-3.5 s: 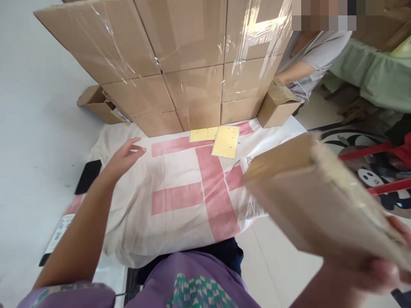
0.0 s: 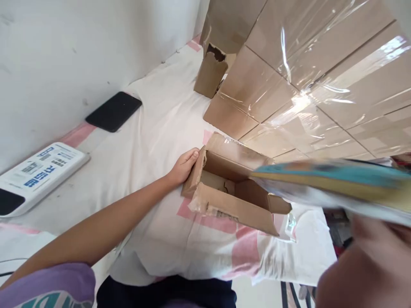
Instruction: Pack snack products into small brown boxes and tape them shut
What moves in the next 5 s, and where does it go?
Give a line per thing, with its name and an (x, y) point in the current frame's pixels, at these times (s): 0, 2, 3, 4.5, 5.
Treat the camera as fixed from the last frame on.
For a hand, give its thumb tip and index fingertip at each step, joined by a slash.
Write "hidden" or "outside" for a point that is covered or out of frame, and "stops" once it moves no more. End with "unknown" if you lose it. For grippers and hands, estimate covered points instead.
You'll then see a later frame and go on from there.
small brown cardboard box: (234, 188) (221, 180) (217, 180) (210, 176) (207, 180)
left hand: (201, 152)/(201, 162) (194, 160)/(200, 160) (197, 168)/(193, 165) (189, 174)/(198, 162) (270, 257)/(282, 252)

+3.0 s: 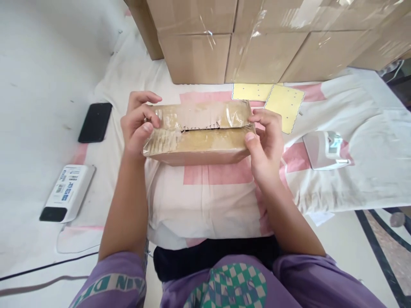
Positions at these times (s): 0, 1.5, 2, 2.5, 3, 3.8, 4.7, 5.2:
small brown cardboard box: (200, 133) (196, 134) (196, 140) stops
left hand: (149, 123)/(159, 127) (155, 137)/(156, 120) (295, 187)/(309, 174) (323, 168)/(350, 135) (324, 165)/(349, 137) (323, 165)/(349, 138) (323, 166)/(350, 139) (327, 166)/(358, 141)
right hand: (248, 132)/(247, 114) (241, 129)/(244, 106) (363, 168)/(353, 163) (369, 155)/(350, 157) (351, 146)/(341, 154) (343, 144)/(335, 156) (352, 154)/(347, 160) (355, 166)/(352, 171)

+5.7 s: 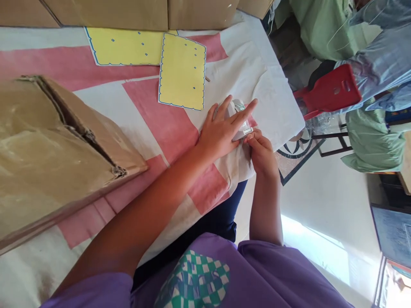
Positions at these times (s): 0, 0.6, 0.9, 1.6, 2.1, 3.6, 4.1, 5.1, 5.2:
small brown cardboard box: (58, 154) (58, 154) (58, 154) (58, 154) (58, 154) (58, 154) (1, 176) (19, 163) (18, 161)
strip of clear tape: hidden hidden hidden hidden (245, 139) hidden hidden outside outside

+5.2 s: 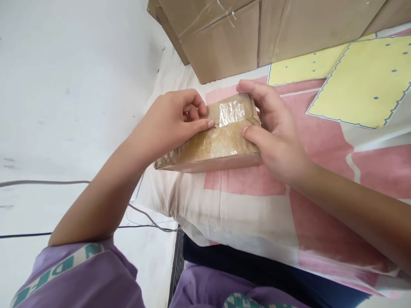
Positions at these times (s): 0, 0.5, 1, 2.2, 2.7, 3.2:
small brown cardboard box: (211, 137) (210, 138) (212, 161) (189, 197) (168, 227) (162, 244)
strip of clear tape: (229, 115) (227, 125) (227, 125) hidden hidden hidden
left hand: (214, 123)/(204, 119) (214, 127)/(208, 118) (205, 133)/(209, 130) (215, 190)/(212, 151) (216, 187)/(215, 148) (218, 189)/(223, 143)
right hand: (237, 124)/(235, 87) (249, 120)/(233, 99) (245, 192)/(248, 134) (254, 187)/(236, 158) (253, 194)/(254, 188) (255, 166)/(249, 164)

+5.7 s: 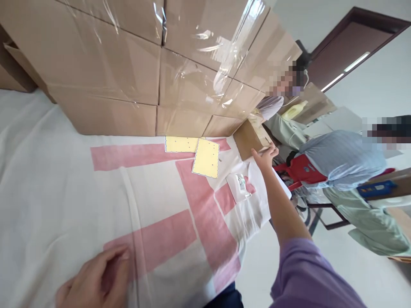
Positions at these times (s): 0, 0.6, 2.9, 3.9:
left hand: (123, 259)/(125, 252) outside outside outside
right hand: (251, 148)/(268, 144) (114, 151)/(115, 138) outside (6, 51)/outside

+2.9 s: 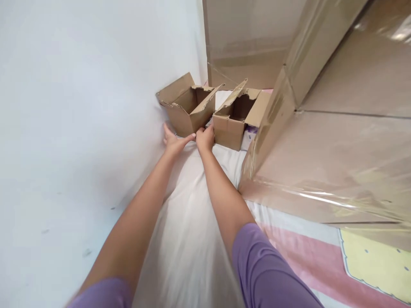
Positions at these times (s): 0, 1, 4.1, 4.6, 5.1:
small brown cardboard box: (188, 108) (190, 85) hidden hidden hidden
left hand: (196, 135)/(168, 124) (196, 117)/(166, 107) unknown
right hand: (203, 129)/(208, 122) (212, 119)/(208, 117) unknown

